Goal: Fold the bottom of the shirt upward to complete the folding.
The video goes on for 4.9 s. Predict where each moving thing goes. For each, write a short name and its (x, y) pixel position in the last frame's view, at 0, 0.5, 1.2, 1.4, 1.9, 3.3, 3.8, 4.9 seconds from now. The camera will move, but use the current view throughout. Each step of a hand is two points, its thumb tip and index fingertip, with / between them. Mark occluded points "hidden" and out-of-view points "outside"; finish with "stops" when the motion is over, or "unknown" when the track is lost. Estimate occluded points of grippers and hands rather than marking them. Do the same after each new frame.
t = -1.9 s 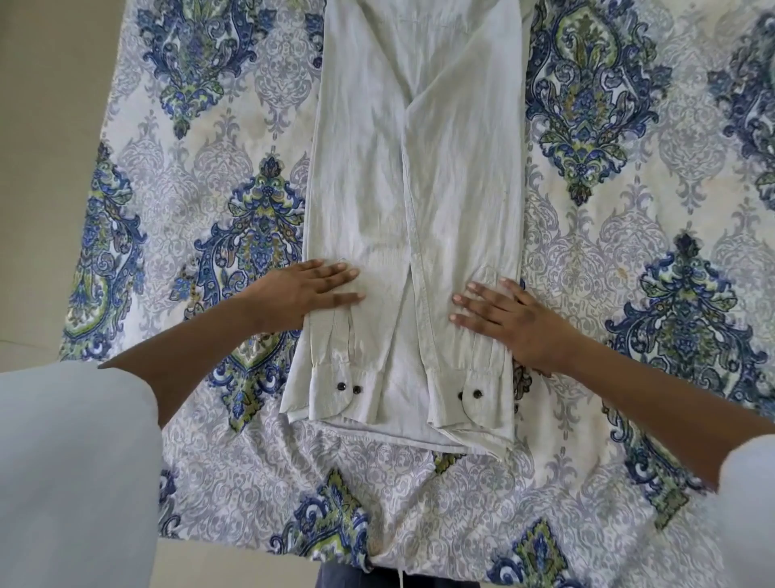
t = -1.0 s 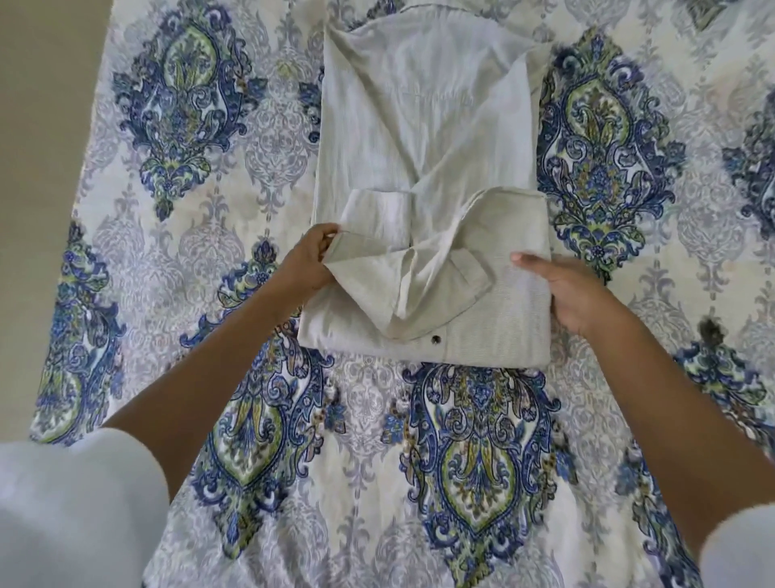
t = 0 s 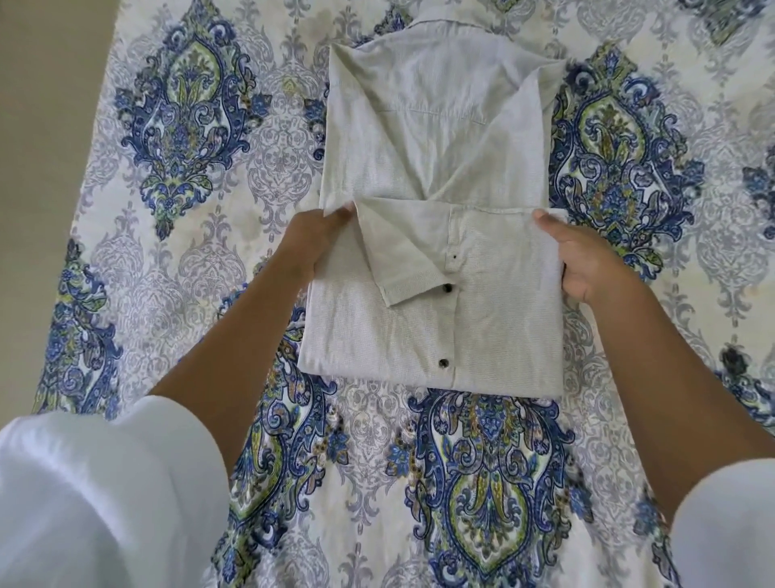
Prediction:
off-white button-up shirt: (436, 204) (435, 199) (433, 203) (433, 205) (435, 210) (439, 110) stops
left hand: (355, 202)/(348, 225) (345, 205)/(338, 219) (362, 215)/(324, 185) (429, 265)/(410, 213) (351, 269)/(345, 222) (356, 127)/(353, 147) (355, 78)/(354, 78) (349, 123)/(305, 92)
right hand: (522, 219)/(516, 227) (412, 295)/(428, 258) (497, 239)/(503, 221) (496, 246)/(498, 214) (532, 269)/(531, 230) (526, 153)/(520, 167) (532, 71)/(534, 96) (526, 135)/(563, 120)

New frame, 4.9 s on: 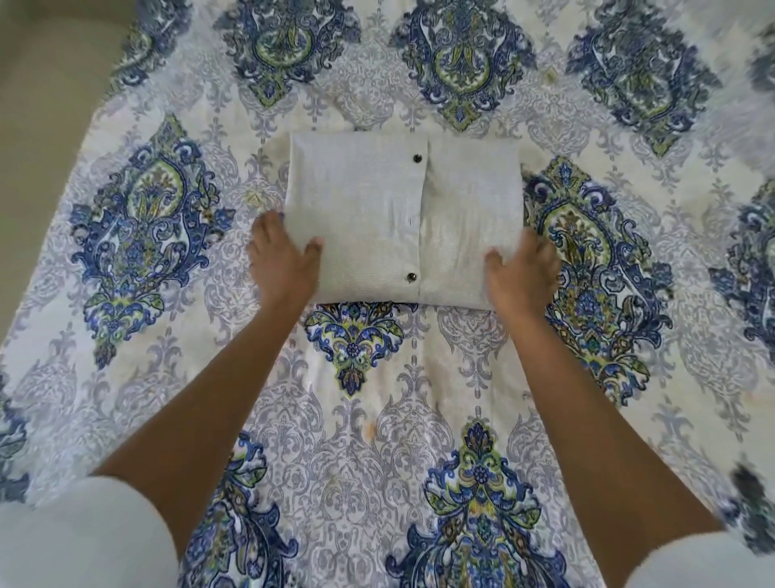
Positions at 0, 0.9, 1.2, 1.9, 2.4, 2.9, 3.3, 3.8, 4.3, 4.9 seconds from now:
off-white button-up shirt: (404, 218) (406, 340) (404, 335) (644, 443) (393, 491) (386, 494) (386, 490) (374, 495) (366, 477) (362, 480)
left hand: (314, 236)/(268, 208) (307, 411)/(313, 390) (317, 372)/(310, 347) (484, 419)/(495, 412) (182, 524)/(252, 495) (227, 492)/(226, 472) (222, 490)/(217, 496) (225, 513)/(210, 499) (201, 474)/(190, 461) (243, 507)/(176, 486)
right hand: (493, 244)/(527, 227) (507, 394)/(504, 379) (494, 361)/(496, 350) (659, 398)/(587, 329) outside (474, 370)/(448, 330) (446, 355)/(465, 334) (447, 353)/(453, 342) (448, 331)/(450, 324) (451, 370)/(460, 334)

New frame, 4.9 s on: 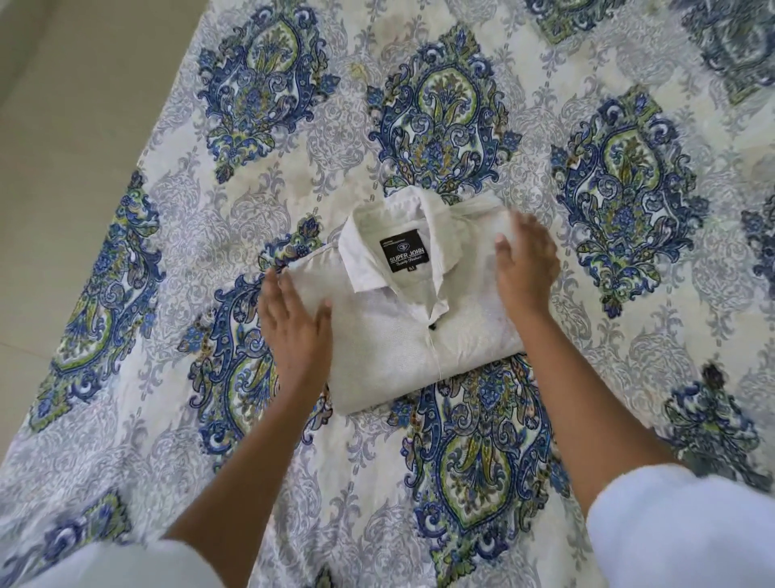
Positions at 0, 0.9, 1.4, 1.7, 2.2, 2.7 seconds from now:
off-white button-up shirt: (412, 303) (488, 375) outside outside outside outside
left hand: (324, 297)/(277, 271) (397, 394)/(381, 355) outside outside outside outside
right hand: (498, 238)/(511, 214) (597, 389)/(601, 367) outside outside outside outside

